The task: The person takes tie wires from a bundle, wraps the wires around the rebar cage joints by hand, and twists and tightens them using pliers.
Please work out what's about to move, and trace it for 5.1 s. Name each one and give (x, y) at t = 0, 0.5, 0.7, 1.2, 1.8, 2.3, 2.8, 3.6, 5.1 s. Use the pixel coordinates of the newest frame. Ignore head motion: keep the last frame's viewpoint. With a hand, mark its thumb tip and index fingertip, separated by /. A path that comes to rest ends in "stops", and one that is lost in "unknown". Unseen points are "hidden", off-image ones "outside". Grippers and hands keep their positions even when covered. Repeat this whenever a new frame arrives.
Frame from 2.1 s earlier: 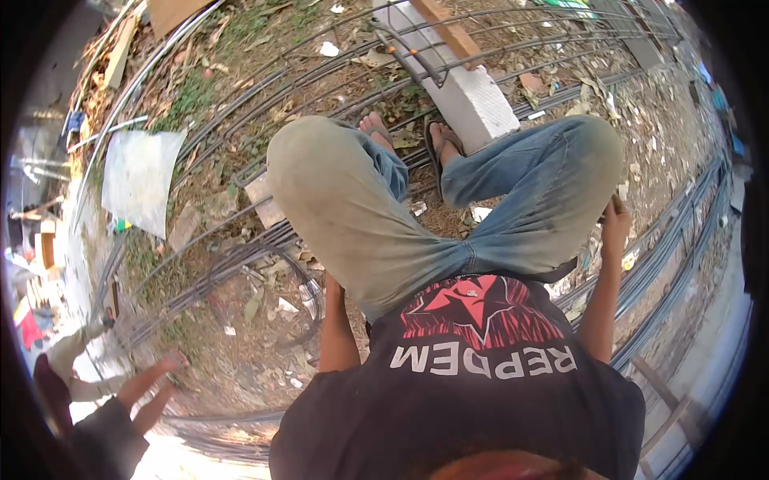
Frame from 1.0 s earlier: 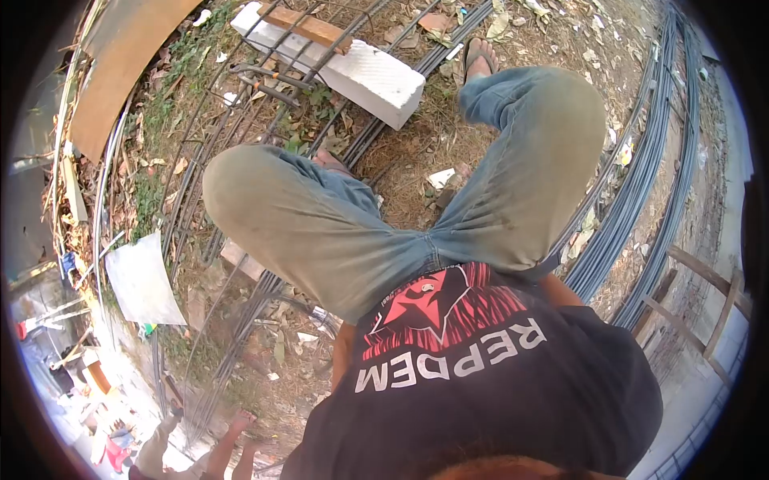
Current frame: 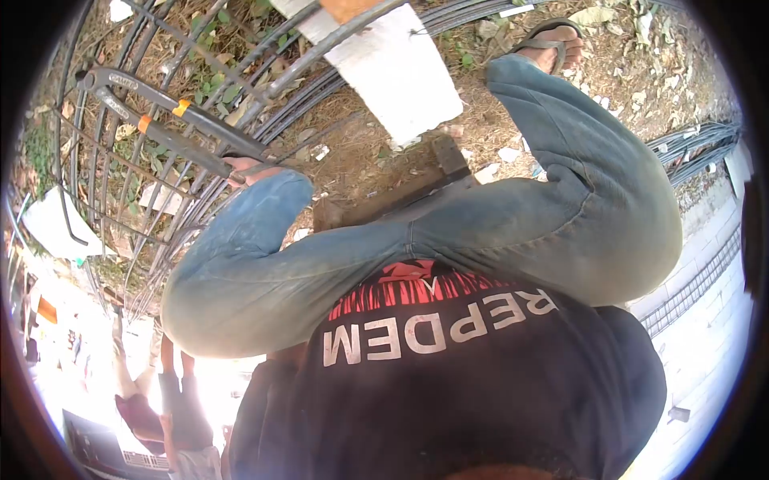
low dark wooden stool: (402, 196) (444, 178) (440, 184) (478, 155) (480, 153) hidden hidden hidden hidden
left hand: (297, 220)/(293, 222) (320, 213)/(316, 215) (334, 236)/(329, 238) (330, 143)/(320, 151) (345, 89)/(337, 100) (282, 269)/(292, 258) unknown
right hand: (483, 54)/(491, 56) (517, 46)/(517, 42) (531, 60)/(528, 53) outside/(536, 4) (589, 22)/(574, 16) (663, 97)/(654, 78) (681, 150)/(662, 82) (436, 5)/(444, 3) (635, 52)/outside

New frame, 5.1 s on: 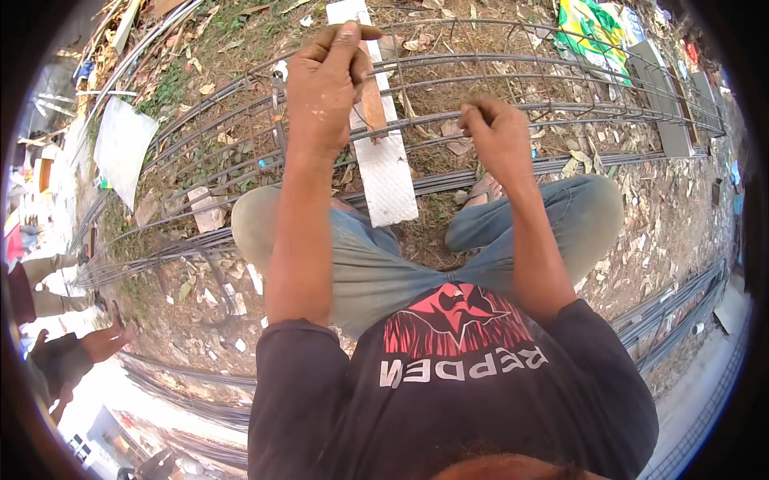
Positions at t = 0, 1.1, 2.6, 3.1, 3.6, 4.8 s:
bundle of thin tie wires: (367, 58) (446, 111) (440, 150) (461, 147) (447, 146) hidden
thin tie wire: hidden (478, 158) (460, 161) (483, 154) (468, 155) (419, 144)
left hand: (345, 25)/(373, 34) (407, 55)/(448, 94) (461, 149)/(439, 150) (471, 158)/(464, 152) (450, 154)/(444, 148) (414, 118)/(395, 118)
right hand: (459, 118)/(461, 109) (493, 182)/(489, 173) (483, 174)/(473, 159) (504, 165)/(498, 150) (490, 167)/(484, 154) (432, 160)/(422, 166)

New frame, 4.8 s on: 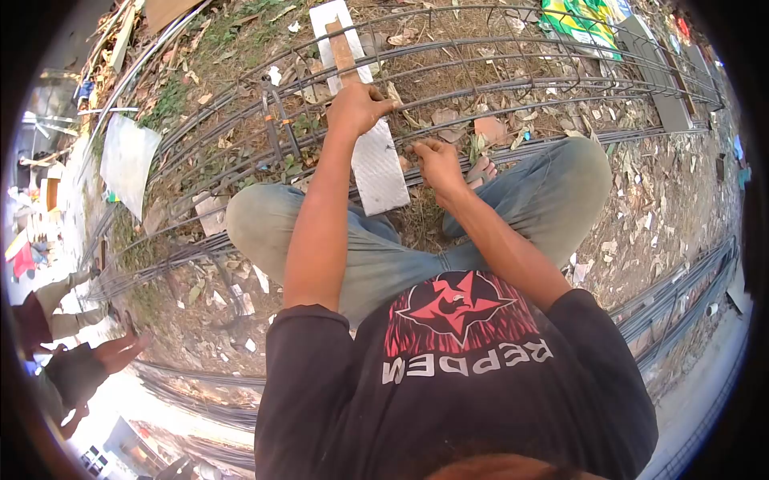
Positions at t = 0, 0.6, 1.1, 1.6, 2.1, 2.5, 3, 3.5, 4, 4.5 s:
thin tie wire: (402, 130) (400, 118) (398, 115) (393, 119) (392, 114) (394, 103) (393, 104) (397, 109) (397, 113) (395, 115)
right hand: (415, 143)/(407, 150) (405, 125)/(397, 131) (404, 126)/(402, 126) (402, 130)/(402, 128) (399, 130)/(405, 128) (401, 97)/(401, 90) (403, 100)/(397, 92) (407, 117)/(405, 107) (412, 144)/(408, 116) (399, 135)/(397, 128)

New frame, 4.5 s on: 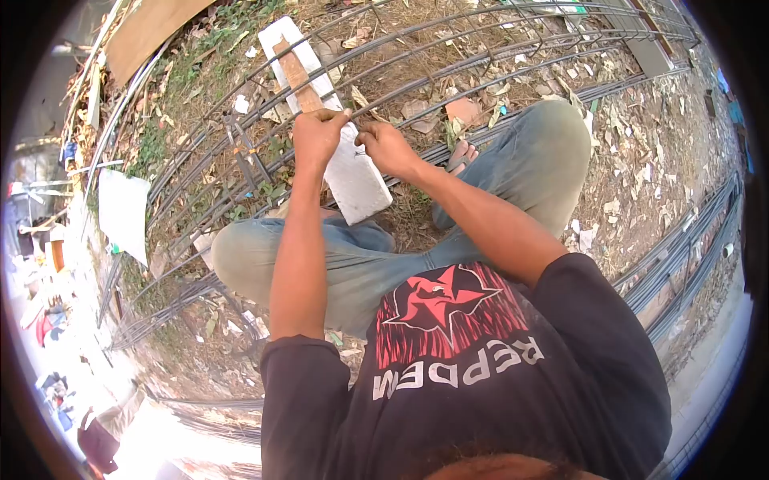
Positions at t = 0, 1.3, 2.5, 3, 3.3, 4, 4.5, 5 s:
black pliers with orange bands: (244, 146) (244, 146) (244, 146) (234, 128) (244, 127) (487, 99) (433, 148) (414, 122)
left hand: (345, 111)/(341, 120) (342, 118)/(340, 133) (342, 119)/(332, 118) (246, 145)/(236, 158) (254, 145)/(239, 152) (359, 88)/(351, 87) (332, 78)/(320, 85) (329, 81)/(329, 89)
right hand: (362, 140)/(360, 133) (345, 108)/(354, 139) (358, 122)/(362, 133) (411, 34)/(405, 35) (400, 41)/(390, 37) (466, 67)/(445, 73) (424, 162)/(423, 152) (409, 141)/(396, 118)

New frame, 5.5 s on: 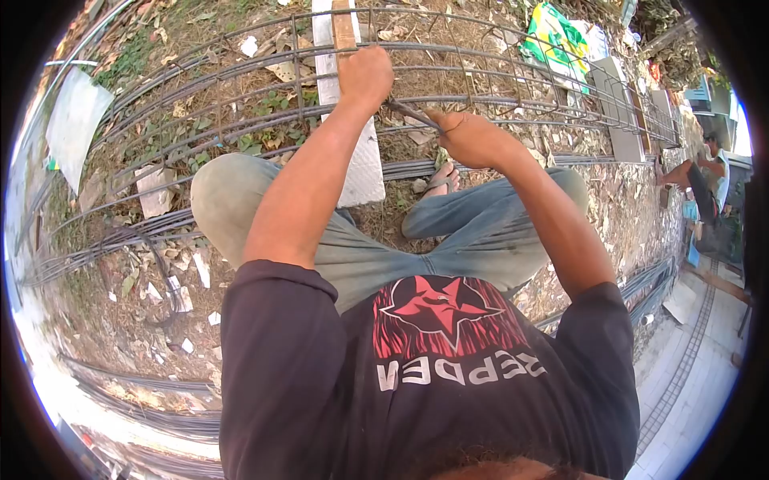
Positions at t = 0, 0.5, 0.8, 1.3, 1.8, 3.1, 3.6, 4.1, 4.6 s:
black pliers with orange bands: (423, 119) (415, 157) (420, 142) (428, 150) (427, 129) (421, 129) (420, 144) (407, 168) (405, 192)
left hand: (385, 56)/(375, 65) (382, 60)/(376, 65) (382, 61)/(377, 65) (384, 61)/(377, 66) (382, 60)/(375, 65) (381, 59)/(376, 63) (388, 53)/(367, 58) (386, 79)/(358, 89) (422, 148)/(387, 163)
right hand: (445, 134)/(434, 115) (404, 175)/(415, 159) (426, 157)/(434, 151) (417, 168)/(427, 165) (457, 147)/(457, 138) (438, 151)/(446, 143) (428, 173)/(436, 157) (405, 179)/(421, 153) (398, 181)/(396, 177)

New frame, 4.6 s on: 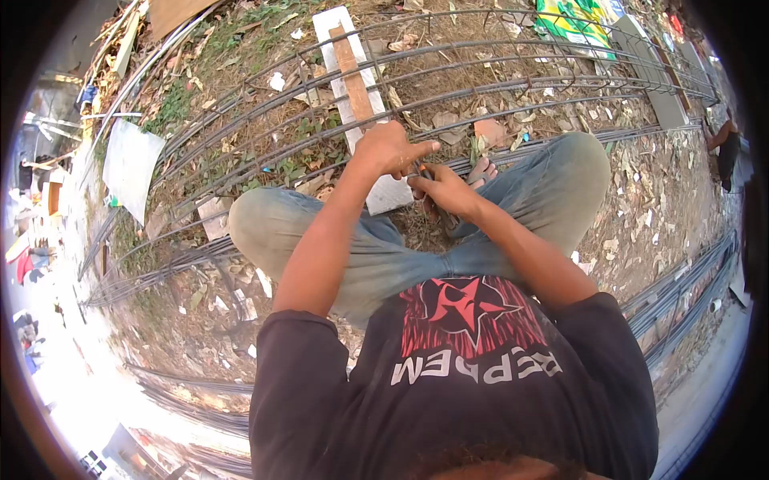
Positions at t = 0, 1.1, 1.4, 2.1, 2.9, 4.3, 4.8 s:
black pliers with orange bands: (429, 192) (351, 119) (345, 101) (351, 106) stops
bundle of thin tie wires: (411, 166) (268, 92) (293, 90) (464, 106) (463, 75) hidden hidden
thin tie wire: hidden hidden hidden (464, 125) (481, 102) (472, 114) (466, 104)
left hand: (429, 148)/(401, 167) (251, 66)/(265, 80) (279, 63)/(291, 78) (480, 83)/(464, 101) (471, 65)/(464, 72) (472, 94)/(451, 99) (467, 91)/(444, 100)
right hand: (413, 182)/(416, 180) (363, 115)/(362, 123) (363, 88)/(368, 79) (474, 141)/(466, 143) (494, 115)/(488, 119) (477, 128)/(470, 132) (471, 113)/(463, 115)

